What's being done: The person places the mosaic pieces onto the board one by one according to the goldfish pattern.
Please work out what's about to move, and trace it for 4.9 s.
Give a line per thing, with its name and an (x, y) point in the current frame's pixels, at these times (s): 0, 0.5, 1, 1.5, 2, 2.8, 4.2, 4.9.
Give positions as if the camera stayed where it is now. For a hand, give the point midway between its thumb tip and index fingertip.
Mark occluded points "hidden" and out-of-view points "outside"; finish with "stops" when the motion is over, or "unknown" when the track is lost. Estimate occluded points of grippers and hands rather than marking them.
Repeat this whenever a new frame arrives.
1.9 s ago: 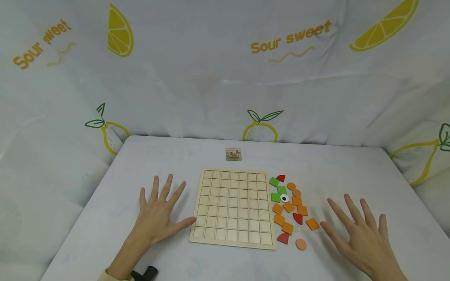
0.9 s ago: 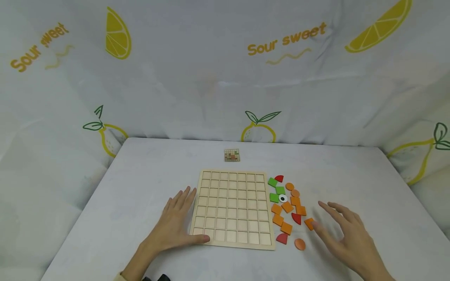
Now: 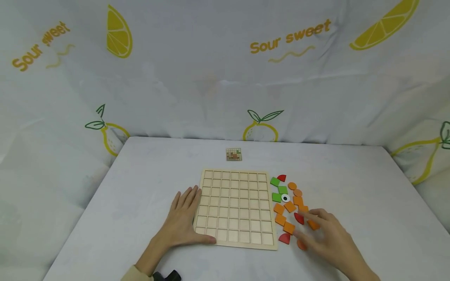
salmon orange round tile: (302, 244) (302, 244) (303, 243) (281, 219) (242, 199) (210, 200) (203, 208) (203, 209)
right hand: (301, 227) (303, 246) (305, 247) (284, 222) (245, 203) (214, 203) (207, 209) (213, 203)

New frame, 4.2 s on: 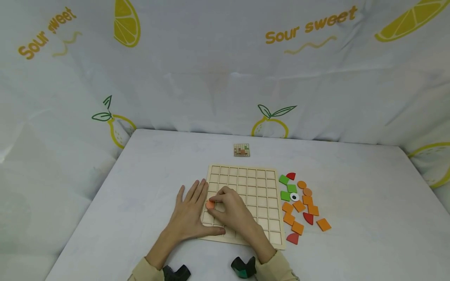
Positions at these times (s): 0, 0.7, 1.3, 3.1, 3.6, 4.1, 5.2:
salmon orange round tile: (307, 192) (307, 192) hidden (306, 190) (307, 188) (305, 181) (244, 180)
right hand: (214, 206) (220, 200) (278, 173) (313, 192) (312, 189) (307, 181) (246, 181)

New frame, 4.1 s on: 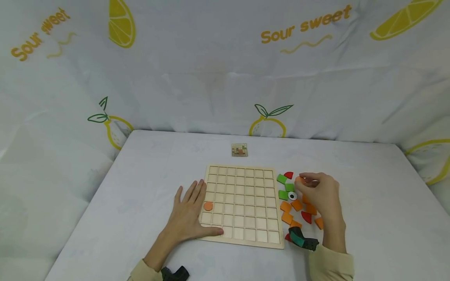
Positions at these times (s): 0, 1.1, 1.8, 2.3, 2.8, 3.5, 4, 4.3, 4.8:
salmon orange round tile: (303, 180) (242, 179) (221, 186) (214, 188) (211, 188) stops
right hand: (305, 180) (244, 181) (224, 186) (217, 190) (214, 191) (213, 187) (215, 187) (215, 187) (245, 178)

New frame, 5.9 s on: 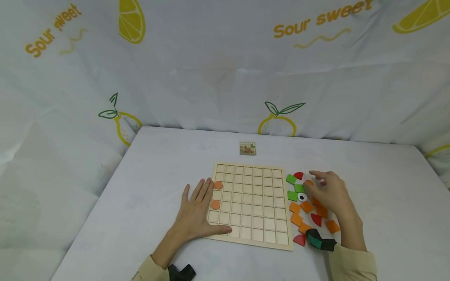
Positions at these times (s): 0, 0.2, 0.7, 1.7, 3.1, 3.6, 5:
orange round tile: (309, 183) (309, 183) (310, 183) (295, 174) (228, 208) (222, 216) (224, 216)
right hand: (313, 180) (314, 183) (315, 185) (298, 176) (231, 210) (225, 221) (227, 220)

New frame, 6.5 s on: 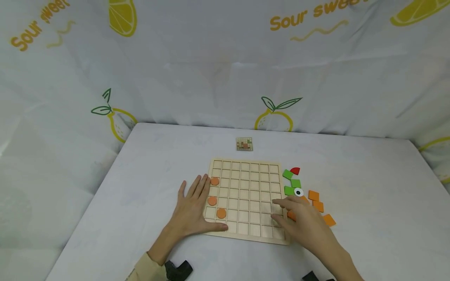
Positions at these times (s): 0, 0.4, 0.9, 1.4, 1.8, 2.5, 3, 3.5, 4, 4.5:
red quarter-circle tile: (313, 213) (313, 213) (313, 213) (313, 212) (310, 214) (311, 214) (304, 210) (287, 206) (271, 205) (251, 206)
right hand: (278, 212) (299, 209) (310, 212) (313, 215) (312, 218) (313, 218) (305, 216) (288, 211) (272, 210) (253, 210)

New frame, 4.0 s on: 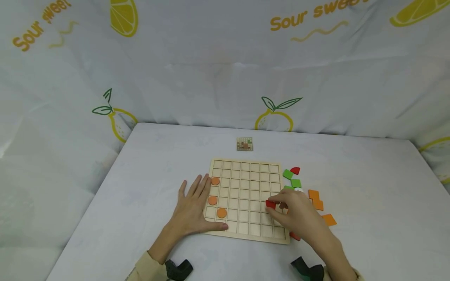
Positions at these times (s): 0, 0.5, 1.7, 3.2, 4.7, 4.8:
red quarter-circle tile: (271, 205) (251, 206) (233, 213) stops
right hand: (272, 210) (253, 210) (236, 215) (260, 198) (301, 195) (301, 196)

